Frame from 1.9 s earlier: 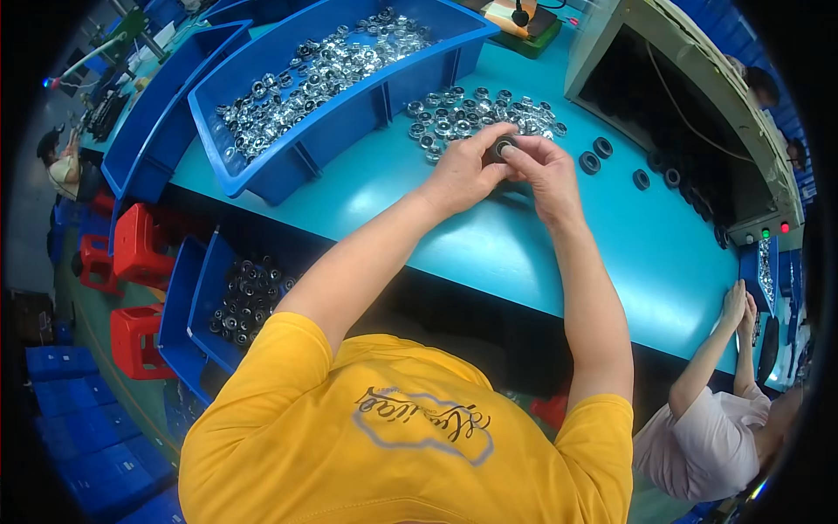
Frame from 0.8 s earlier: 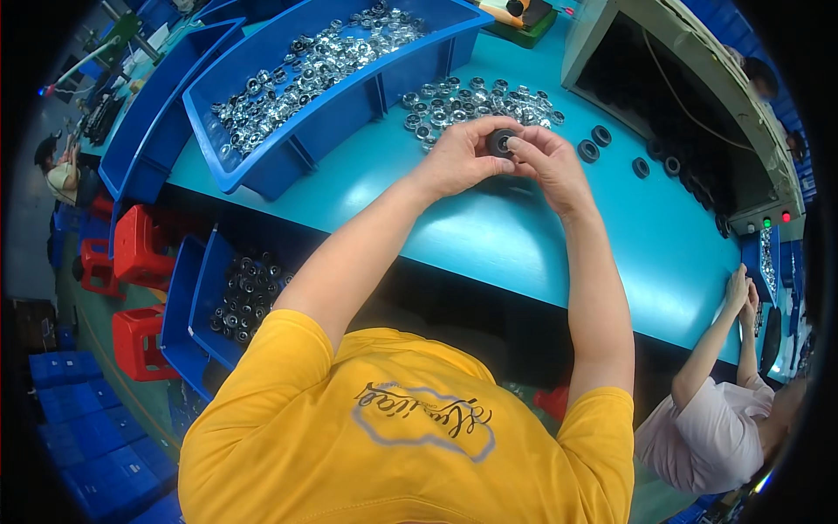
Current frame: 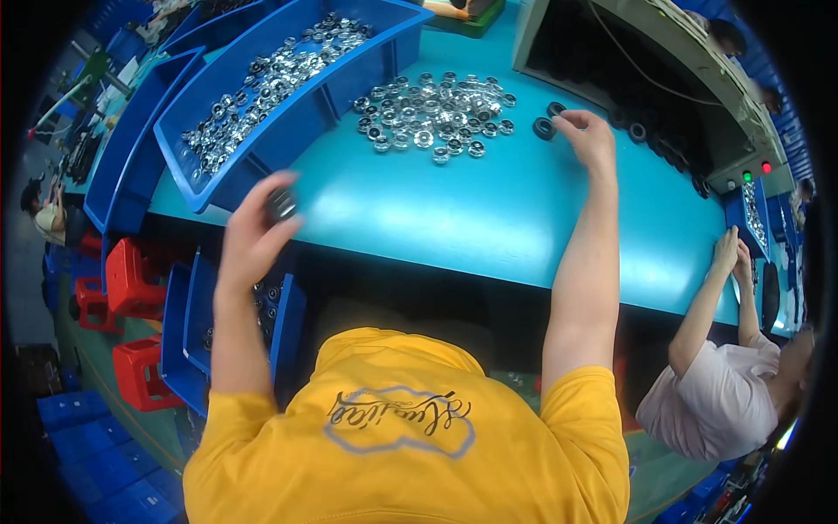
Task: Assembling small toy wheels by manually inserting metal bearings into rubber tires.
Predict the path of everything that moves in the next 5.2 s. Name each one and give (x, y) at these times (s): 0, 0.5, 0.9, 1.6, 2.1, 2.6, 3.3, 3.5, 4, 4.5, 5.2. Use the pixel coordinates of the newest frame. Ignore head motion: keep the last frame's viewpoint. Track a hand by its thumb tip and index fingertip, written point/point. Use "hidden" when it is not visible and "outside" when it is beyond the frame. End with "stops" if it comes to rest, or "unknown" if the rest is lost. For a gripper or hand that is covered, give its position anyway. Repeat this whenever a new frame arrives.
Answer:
black rubber tire: (543, 127) (510, 100) (472, 100) (458, 103) (454, 102) (448, 110) (455, 110) (454, 109) (456, 113) (460, 114) (456, 108)
shiny metal bearing: hidden hidden hidden (521, 130) (485, 113) (493, 109) (494, 111) (491, 112) (472, 114) (470, 115) (479, 107)
left hand: (300, 224)/(295, 181) (344, 223)/(344, 182) (468, 99)/(478, 92) (453, 103)/(460, 105) (455, 109)/(458, 106) (472, 126)/(453, 106) (468, 132)/(456, 95) (467, 133)/(455, 96) (473, 133)/(461, 98) (474, 133)/(469, 100) (465, 129)/(464, 93)
right hand: (558, 123)/(567, 117) (505, 117)/(515, 88) (488, 113)/(498, 88) (506, 139)/(510, 123) (485, 114)/(482, 105) (493, 117)/(491, 104) (490, 124)/(489, 108) (490, 123)/(490, 103) (467, 128)/(475, 107) (462, 130)/(473, 110) (490, 101)/(480, 98)

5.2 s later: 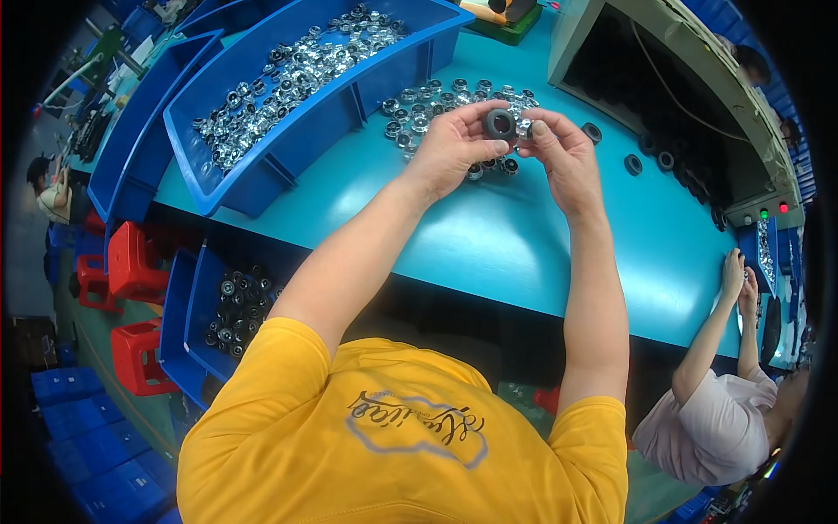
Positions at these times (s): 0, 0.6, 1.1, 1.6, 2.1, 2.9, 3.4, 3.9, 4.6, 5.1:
black rubber tire: (499, 124) (501, 129) (492, 130) (497, 131) (492, 131) (491, 135) (498, 133) (506, 145) (506, 136) (480, 119)
shiny metal bearing: (522, 126) (508, 130) (494, 131) (498, 132) (496, 135) (491, 135) hidden hidden (508, 136) (480, 119)
left hand: (505, 148)/(506, 108) (509, 152)/(514, 110) (504, 132)/(514, 119) (504, 134)/(513, 120) (499, 134)/(505, 122) (501, 144)/(507, 120) (500, 142)/(506, 116) (505, 156)/(518, 122) (516, 156)/(514, 125) (466, 92)/(496, 114)
right hand: (535, 122)/(523, 116) (516, 129)/(518, 122) (519, 125)/(503, 124) (511, 131)/(507, 124) (507, 134)/(504, 128) (507, 133)/(506, 130) (504, 133)/(505, 125) (506, 137)/(510, 127) (525, 125)/(515, 124) (577, 143)/(582, 132)

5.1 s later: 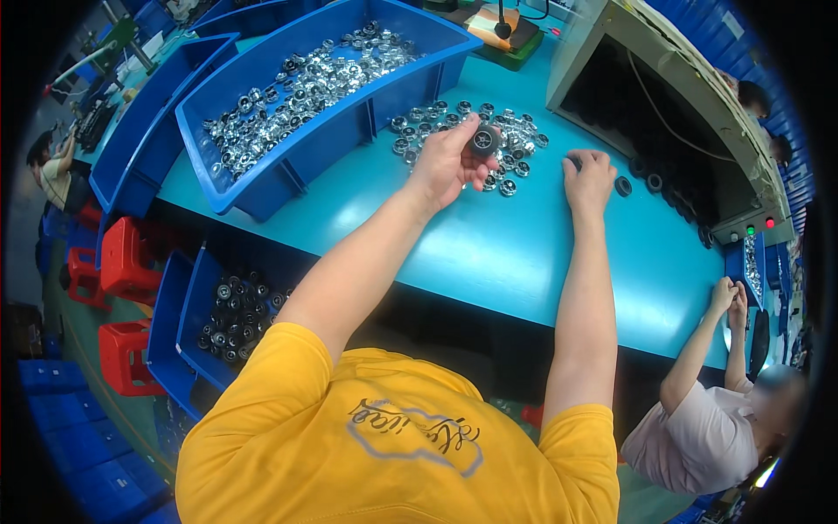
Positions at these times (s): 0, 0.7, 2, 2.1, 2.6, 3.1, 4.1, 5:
black rubber tire: (483, 140) (381, 200) hidden hidden hidden hidden hidden hidden
black rubber tire: (576, 161) (586, 149) (488, 143) (487, 145) (482, 143) (480, 141) (473, 133) (472, 133)
left hand: (472, 115)/(498, 137) (373, 170)/(400, 170) (508, 167)/(496, 135) (509, 168)/(496, 135) (502, 166)/(489, 132) (502, 163)/(489, 130) (455, 113)/(488, 126) (452, 113)/(488, 123)
right hand: (570, 165)/(576, 155) (585, 142)/(593, 134) (517, 173)/(526, 161) (514, 177)/(523, 165) (520, 162)/(523, 150) (521, 155)/(525, 138) (518, 153)/(516, 132) (525, 143)/(512, 135)

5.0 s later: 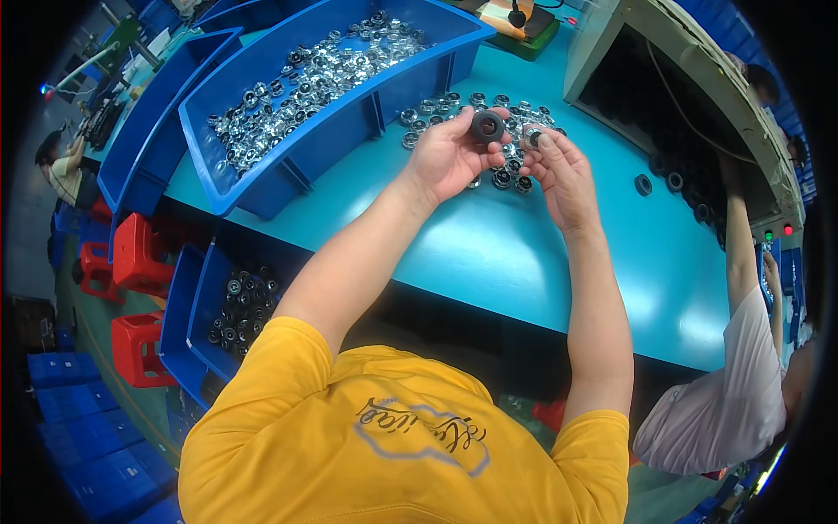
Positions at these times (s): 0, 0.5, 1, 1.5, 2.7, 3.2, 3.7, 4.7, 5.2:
black rubber tire: (486, 127) (484, 127) (486, 126) (499, 137) (504, 141) stops
shiny metal bearing: (536, 139) (538, 144) (529, 139) (519, 143) (513, 139) stops
left hand: (464, 105)/(503, 116) (463, 106)/(500, 114) (463, 106)/(497, 116) (482, 115)/(510, 125) (489, 119)/(512, 125) (506, 132)/(517, 132) (500, 128)/(515, 127) (504, 134)/(514, 119) (515, 144)/(519, 123)
right hand: (542, 138)/(528, 130) (533, 149)/(539, 131) (536, 146)/(532, 130) (522, 151)/(524, 133) (512, 158)/(523, 148) (510, 159)/(515, 154) (512, 150)/(513, 134) (512, 151)/(523, 135) (511, 154)/(521, 145)

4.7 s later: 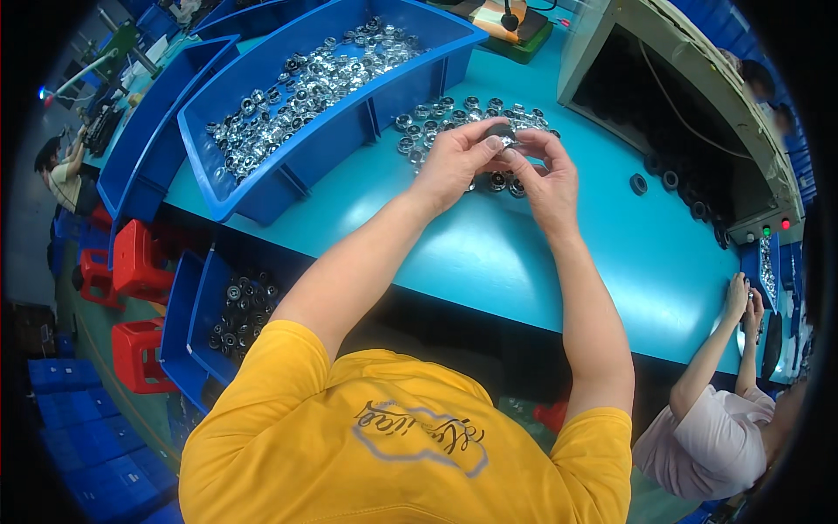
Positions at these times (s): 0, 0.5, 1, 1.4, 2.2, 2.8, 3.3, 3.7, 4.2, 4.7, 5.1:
black rubber tire: (499, 136) (500, 139) (495, 142) (496, 144) (497, 144) (506, 152) (508, 156) (509, 153) (510, 149) (510, 148) (503, 154)
left hand: (498, 137)/(507, 122) (508, 146)/(512, 126) (505, 148)/(506, 134) (503, 145)/(508, 130) (496, 143)/(507, 130) (506, 171)/(514, 128) (511, 178)/(521, 142) (519, 175)/(524, 142) (517, 174)/(520, 133) (520, 173)/(526, 139) (519, 177)/(504, 146)
right hand: (506, 154)/(516, 138) (505, 157)/(514, 148) (503, 160)/(495, 144) (503, 162)/(499, 141) (504, 159)/(504, 141) (506, 156)/(511, 144) (514, 155)/(513, 148) (516, 149)/(513, 147) (524, 145)/(508, 145) (523, 147)/(510, 150) (527, 145)/(503, 149)

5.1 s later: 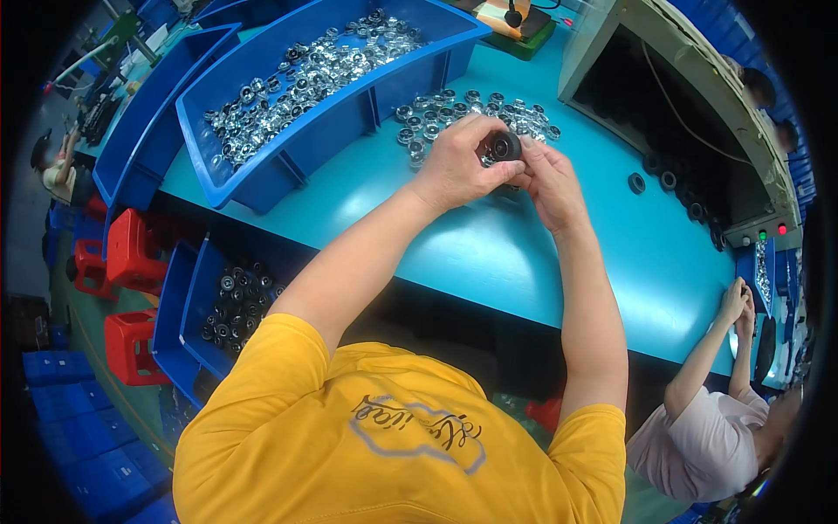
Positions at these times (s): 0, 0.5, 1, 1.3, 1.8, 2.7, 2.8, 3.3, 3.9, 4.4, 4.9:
black rubber tire: (503, 147) (498, 150) (501, 161) (335, 232) hidden hidden hidden hidden hidden hidden hidden
left hand: (518, 170)/(504, 139) (509, 167)/(498, 141) (508, 177)/(507, 148) (343, 242)/(334, 212) (285, 283)/(285, 257) (573, 289)/(588, 277) (568, 284)/(584, 273) (561, 284)/(581, 271) (558, 282)/(595, 270) (563, 279)/(592, 276) (582, 277)/(593, 275)
right hand: (527, 139)/(503, 142) (519, 139)/(503, 154) (513, 139)/(506, 164) (558, 133)/(545, 153) (622, 180)/(631, 170) (613, 56)/(619, 49) (610, 51)/(617, 46) (619, 52)/(625, 48) (620, 57)/(627, 53) (616, 57)/(623, 52) (615, 82)/(627, 63)

